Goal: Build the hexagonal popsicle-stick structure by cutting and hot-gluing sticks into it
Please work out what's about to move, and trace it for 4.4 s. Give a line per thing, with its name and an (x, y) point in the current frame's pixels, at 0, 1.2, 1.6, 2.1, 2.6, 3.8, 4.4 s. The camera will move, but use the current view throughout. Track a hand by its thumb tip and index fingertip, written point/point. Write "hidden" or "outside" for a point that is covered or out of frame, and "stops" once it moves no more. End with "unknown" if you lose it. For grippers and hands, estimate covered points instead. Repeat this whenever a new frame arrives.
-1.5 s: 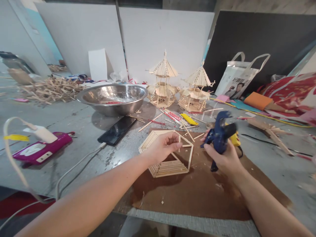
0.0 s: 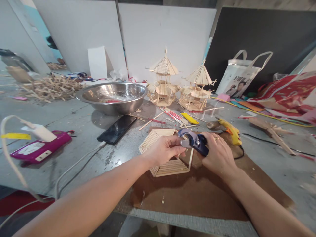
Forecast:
blue cutting pliers: (199, 144) (198, 146) (198, 147) (197, 147) (197, 146) (195, 158) (199, 144)
left hand: (186, 150)/(187, 149) (187, 149)/(184, 151) (187, 148)/(183, 152) (187, 149)/(183, 151) (188, 153)/(183, 154) (182, 160)/(182, 160) (182, 145)/(185, 145)
right hand: (199, 149)/(199, 137) (200, 151)/(198, 141) (201, 152)/(198, 142) (201, 155)/(198, 145) (199, 152)/(197, 142) (196, 163)/(188, 150) (204, 151)/(198, 138)

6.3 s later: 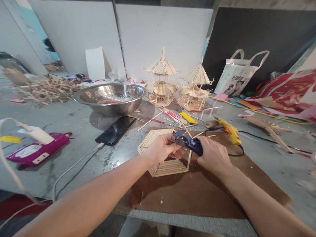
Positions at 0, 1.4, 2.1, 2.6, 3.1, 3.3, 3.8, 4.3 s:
blue cutting pliers: (195, 145) (207, 136) (210, 134) (209, 142) (200, 142) (197, 143) stops
left hand: (183, 147)/(182, 147) (182, 143)/(180, 145) (183, 144)/(181, 146) (183, 144)/(181, 145) (186, 147)/(184, 145) (187, 148)/(185, 146) (188, 148)/(189, 146) (188, 149)/(189, 146)
right hand: (203, 153)/(197, 144) (212, 141)/(211, 127) (220, 139)/(209, 124) (219, 142)/(206, 131) (203, 149)/(196, 131) (202, 149)/(195, 134) (201, 148)/(195, 135) (201, 148)/(196, 138)

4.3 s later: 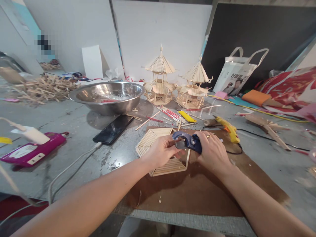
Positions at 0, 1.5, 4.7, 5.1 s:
blue cutting pliers: (195, 143) (193, 143) (197, 155) (197, 155)
yellow hot glue gun: (229, 128) (229, 128) (212, 134) (204, 138)
left hand: (186, 148)/(187, 145) (183, 146)/(182, 146) (172, 141)/(170, 142) (173, 141)/(172, 142)
right hand: (199, 147)/(194, 136) (197, 149)/(195, 142) (204, 140)/(205, 136) (198, 147)/(198, 140)

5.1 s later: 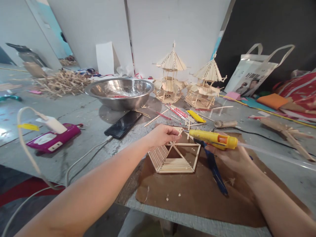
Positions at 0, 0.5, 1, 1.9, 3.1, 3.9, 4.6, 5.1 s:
yellow hot glue gun: (216, 139) (215, 138) (215, 139) (216, 140) (206, 148) (198, 154) (212, 144) (200, 149)
short wooden stick: (180, 133) (180, 132) (180, 133) (176, 129) (175, 127) (177, 131) (180, 148) (178, 147)
left hand: (182, 139)/(181, 140) (182, 141)/(181, 141) (182, 140)/(182, 141) (179, 131)/(178, 132) (178, 128)/(176, 130) (179, 134)/(180, 136) (180, 152)/(178, 152) (179, 150)/(177, 149)
right hand: (208, 147)/(208, 141) (207, 147)/(208, 142) (207, 146)/(208, 140) (207, 148)/(209, 142) (202, 152)/(203, 148) (197, 163)/(194, 159) (210, 150)/(212, 155) (199, 154)/(205, 162)

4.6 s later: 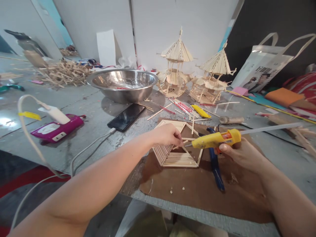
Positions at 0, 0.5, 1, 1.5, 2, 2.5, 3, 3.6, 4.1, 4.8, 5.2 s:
yellow hot glue gun: (218, 139) (205, 144) (205, 144) (205, 144) (207, 144) (221, 137) stops
short wooden stick: (184, 142) (181, 141) (181, 141) (181, 141) (183, 142) (182, 147) (179, 151) stops
left hand: (183, 146)/(181, 146) (183, 144)/(181, 143) (183, 143)/(181, 144) (183, 144)/(181, 144) (182, 146)/(181, 145) (182, 151)/(181, 148) (179, 151)/(181, 151) stops
right hand: (216, 146)/(218, 151) (204, 149)/(209, 157) (203, 148)/(210, 158) (203, 149)/(211, 158) (205, 149)/(211, 157) (219, 142)/(228, 153) (220, 139)/(230, 152) stops

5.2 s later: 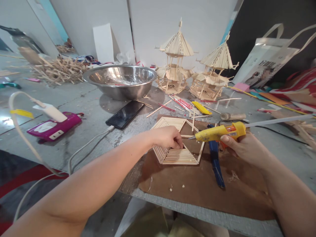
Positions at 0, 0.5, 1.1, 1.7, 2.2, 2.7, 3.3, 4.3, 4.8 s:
yellow hot glue gun: (222, 133) (221, 133) (220, 134) (206, 150) (224, 141) (223, 139) (219, 140) (199, 147) (199, 147)
left hand: (178, 149)/(182, 149) (178, 149)/(182, 150) (178, 149)/(182, 149) (177, 149)/(184, 150) (176, 133)/(176, 135) (176, 148)/(178, 144) (175, 151)/(180, 146) (180, 138)/(181, 137) (180, 138)/(181, 136)
right hand: (219, 136)/(229, 149) (218, 137)/(228, 149) (217, 139)/(224, 150) (204, 160)/(203, 155) (219, 150)/(219, 147) (218, 146)/(221, 147) (214, 146)/(214, 147) (196, 155)/(194, 150) (196, 155)/(195, 151)

